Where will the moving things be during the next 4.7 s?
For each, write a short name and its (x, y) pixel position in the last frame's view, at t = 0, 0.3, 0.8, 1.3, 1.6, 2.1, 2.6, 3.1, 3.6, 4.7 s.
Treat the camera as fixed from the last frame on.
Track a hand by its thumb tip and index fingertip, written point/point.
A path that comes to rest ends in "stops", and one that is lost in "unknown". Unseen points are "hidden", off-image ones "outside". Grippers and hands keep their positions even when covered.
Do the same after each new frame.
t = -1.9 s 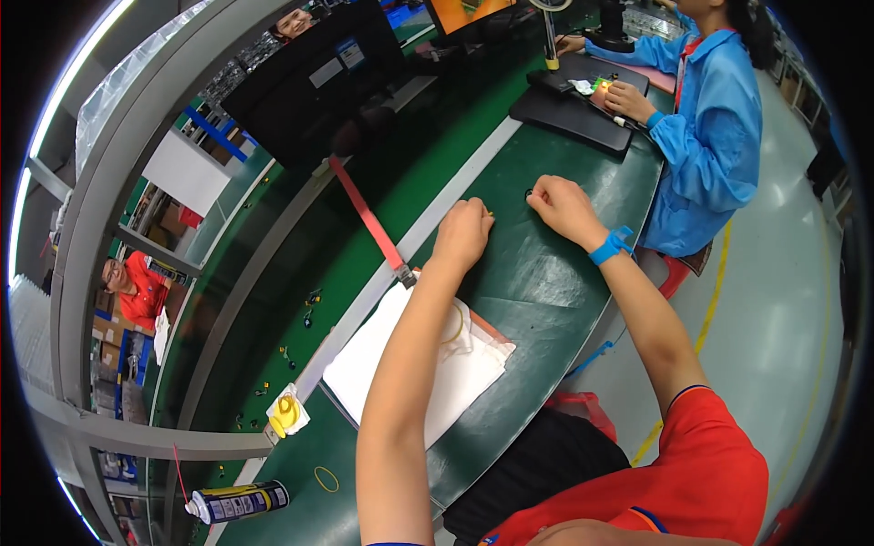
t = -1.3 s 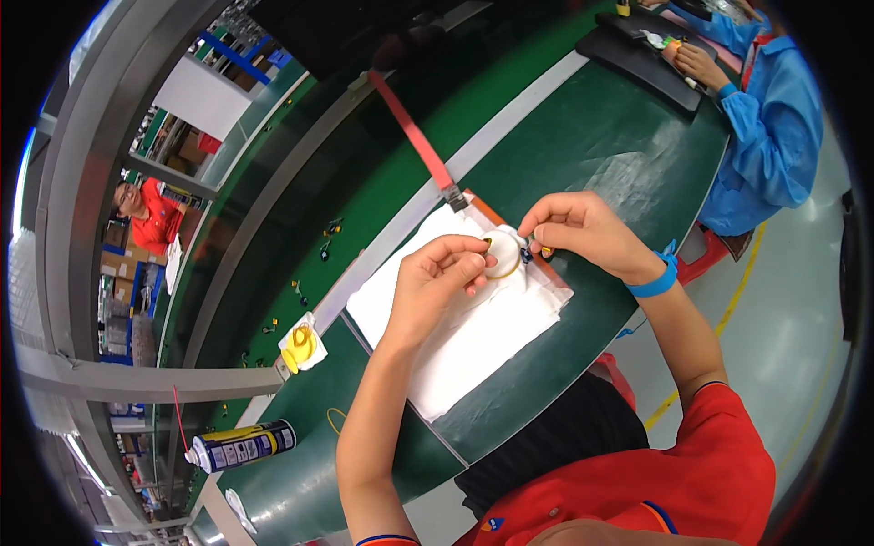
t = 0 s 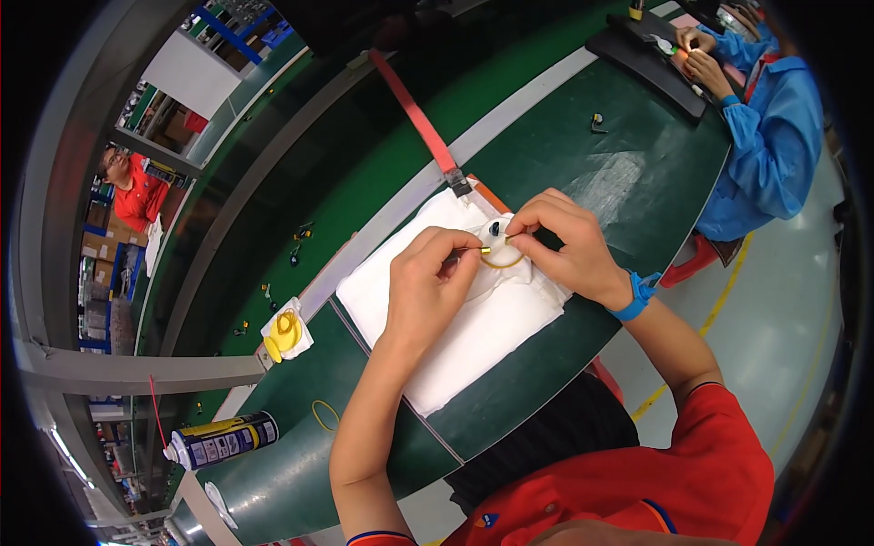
small black earbud part with yellow flex tab: (483, 251) (493, 250) (519, 235) (526, 234) (524, 232) (498, 285) (461, 281) (462, 281) (421, 384) (269, 289)
small black earbud part with yellow flex tab: (496, 231) (498, 230) (511, 225) (514, 229) (504, 237) (485, 253) (465, 241) (467, 241) (449, 346) (296, 236)
left hand: (476, 252)/(474, 244) (481, 254)/(484, 242) (487, 243)/(487, 233) (485, 250)/(488, 240) (482, 247)/(484, 240) (466, 304)/(466, 294) (462, 261)/(462, 250) (458, 266)/(461, 258) (427, 370)/(427, 361) (541, 168)/(540, 140)
right hand: (517, 241)/(518, 232) (519, 240)/(520, 232) (519, 246)/(521, 236) (518, 244)/(522, 234) (518, 237)/(524, 232) (502, 274)/(504, 270) (494, 245)/(493, 241) (492, 248)/(495, 241) (472, 351)/(474, 349) (607, 122)/(598, 111)

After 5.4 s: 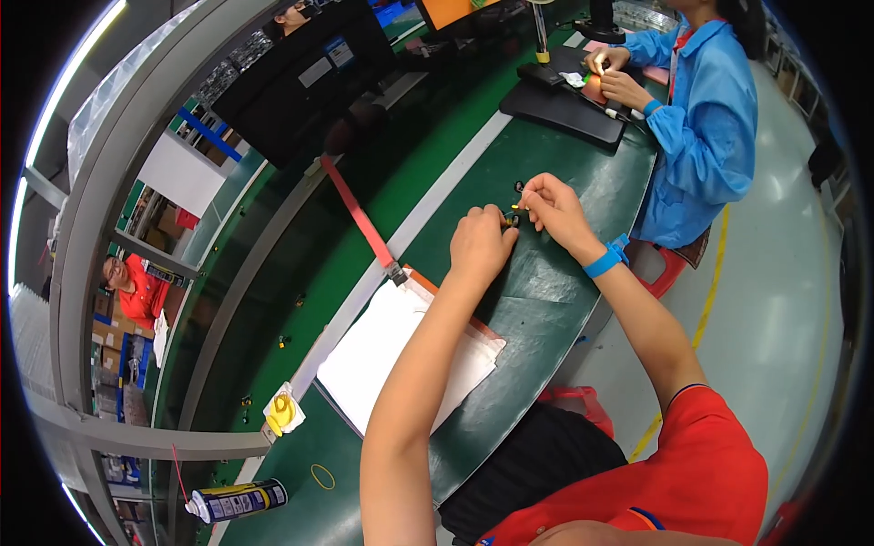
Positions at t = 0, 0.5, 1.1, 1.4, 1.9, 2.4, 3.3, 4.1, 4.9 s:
small black earbud part with yellow flex tab: (511, 221) (516, 224) (496, 238) (470, 272) (410, 346) (382, 390) (395, 331) hidden (355, 368)
small black earbud part with yellow flex tab: (519, 195) (531, 197) (498, 219) (500, 211) (507, 213) (451, 297) (386, 332) hidden (350, 359)
left hand: (513, 232)/(496, 225) (521, 237)/(516, 222) (489, 248)/(479, 236) (497, 246)/(485, 242) (412, 354)/(404, 349) (396, 384)/(401, 378) (418, 324)/(415, 317) (418, 334)/(414, 332) (378, 353)/(375, 349)
right hand: (523, 195)/(525, 196) (534, 193)/(533, 191) (522, 205)/(520, 197) (523, 214)/(523, 201) (520, 210)/(526, 209) (480, 255)/(471, 266) (436, 317)/(428, 308) (439, 319)/(426, 308) (415, 323)/(409, 316)

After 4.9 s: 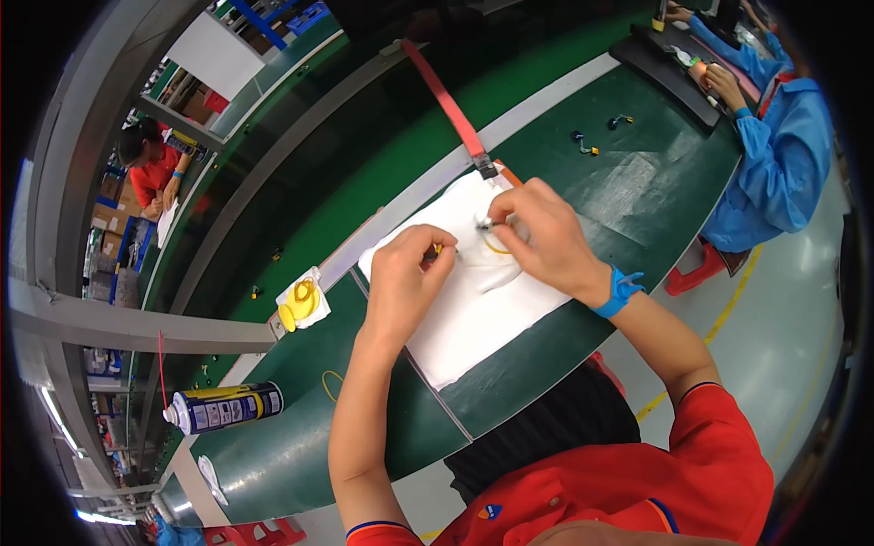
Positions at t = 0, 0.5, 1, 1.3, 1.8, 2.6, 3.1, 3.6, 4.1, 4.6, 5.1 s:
small black earbud part with yellow flex tab: (451, 250) hidden hidden hidden (261, 274) stops
small black earbud part with yellow flex tab: (486, 225) (395, 241) (317, 256) (280, 265) stops
small black earbud part with yellow flex tab: (584, 143) (584, 143) (584, 143) (584, 143) (582, 148) (546, 202) (515, 221) (508, 219) (503, 208) (507, 203) (447, 235)
small black earbud part with yellow flex tab: (620, 121) (620, 121) (620, 121) (620, 121) (605, 130) (598, 159) (599, 165) (554, 193) (513, 206) (516, 201) (472, 188)
left hand: (446, 248)/(443, 243) (431, 315)/(428, 309) (378, 245)/(376, 239) (323, 191)/(311, 170) (574, 161)/(577, 139) (526, 186)/(528, 195) (494, 227)/(504, 212) (491, 224)/(493, 215) (489, 217)/(491, 209) (494, 220)/(496, 211) (457, 235)/(458, 227)
right hand: (501, 223)/(501, 211) (480, 316)/(464, 310) (428, 253)/(416, 246) (382, 166)/(375, 153) (612, 128)/(613, 124) (614, 166)/(605, 159) (602, 167)/(598, 155) (556, 199)/(560, 188) (518, 216)/(519, 206) (519, 213)/(521, 206) (523, 252)/(523, 247)

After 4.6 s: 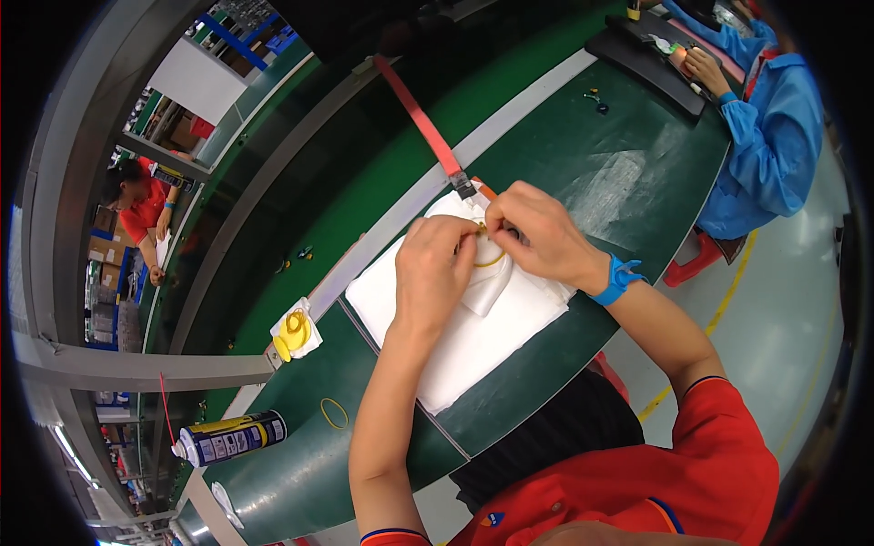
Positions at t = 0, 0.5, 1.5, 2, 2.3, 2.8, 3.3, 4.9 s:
small black earbud part with yellow flex tab: (479, 229) (420, 266) (307, 283) (272, 288) stops
small black earbud part with yellow flex tab: (486, 229) (433, 216) (354, 200) (288, 289) stops
small black earbud part with yellow flex tab: (597, 101) (597, 101) (597, 101) (588, 113) (582, 120) (573, 131) (563, 130) (496, 208)
left hand: (472, 243)/(473, 234) (434, 263)/(434, 255) (327, 213)/(328, 201) (458, 295)/(458, 284) (460, 307)/(462, 298) (470, 315)/(475, 307) (473, 317)/(478, 309) unknown
right hand: (497, 233)/(498, 227) (502, 274)/(501, 272) (365, 201)/(361, 189) (584, 93)/(598, 85) (581, 109)/(584, 106) (576, 110)/(577, 102) (576, 129)/(576, 124) (495, 213)/(493, 212)

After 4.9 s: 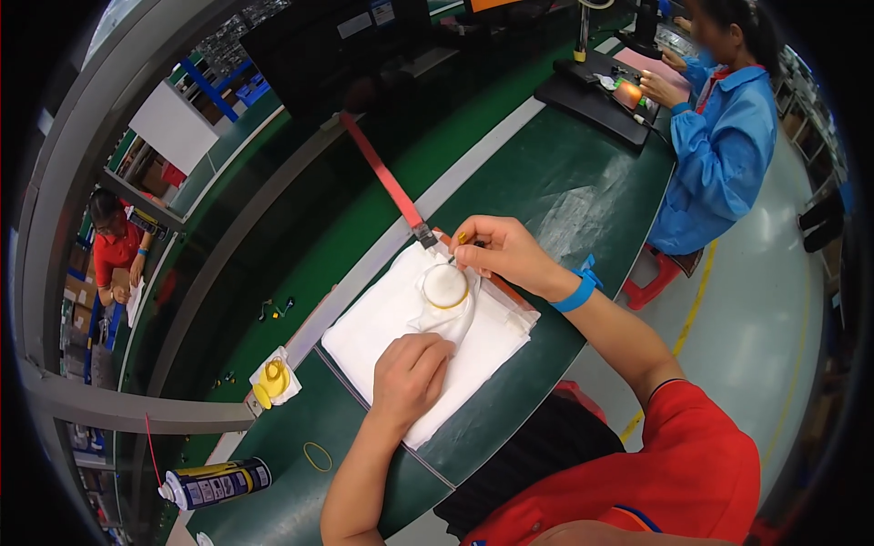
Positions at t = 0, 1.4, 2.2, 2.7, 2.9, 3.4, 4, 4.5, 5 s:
small black earbud part with yellow flex tab: (457, 246) (430, 278) (476, 366) (484, 352) (502, 350) (299, 269) (265, 302) stops
right hand: (457, 255)/(455, 254) (442, 278)/(440, 273) (485, 362)/(486, 357) (496, 347)/(493, 344) (509, 344)/(507, 340) (307, 284)/(299, 268) (385, 451)/(380, 437) (394, 454)/(376, 443) (386, 450)/(377, 434)

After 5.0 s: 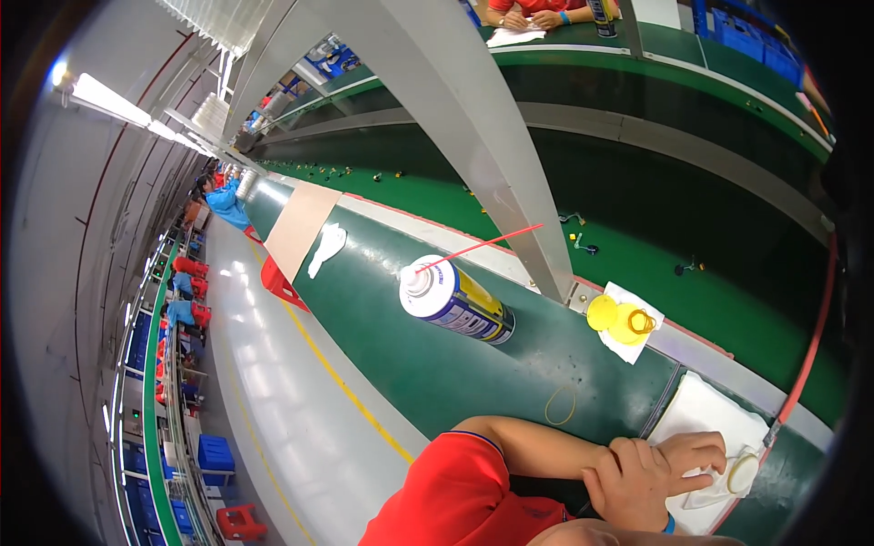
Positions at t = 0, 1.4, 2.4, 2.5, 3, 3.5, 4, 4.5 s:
left hand: (700, 485)/(711, 469) (686, 484)/(694, 473) (689, 475)/(698, 467) (689, 475)/(698, 466) (687, 475)/(696, 469) stops
right hand: (586, 475)/(605, 469) (568, 470)/(593, 464) stops

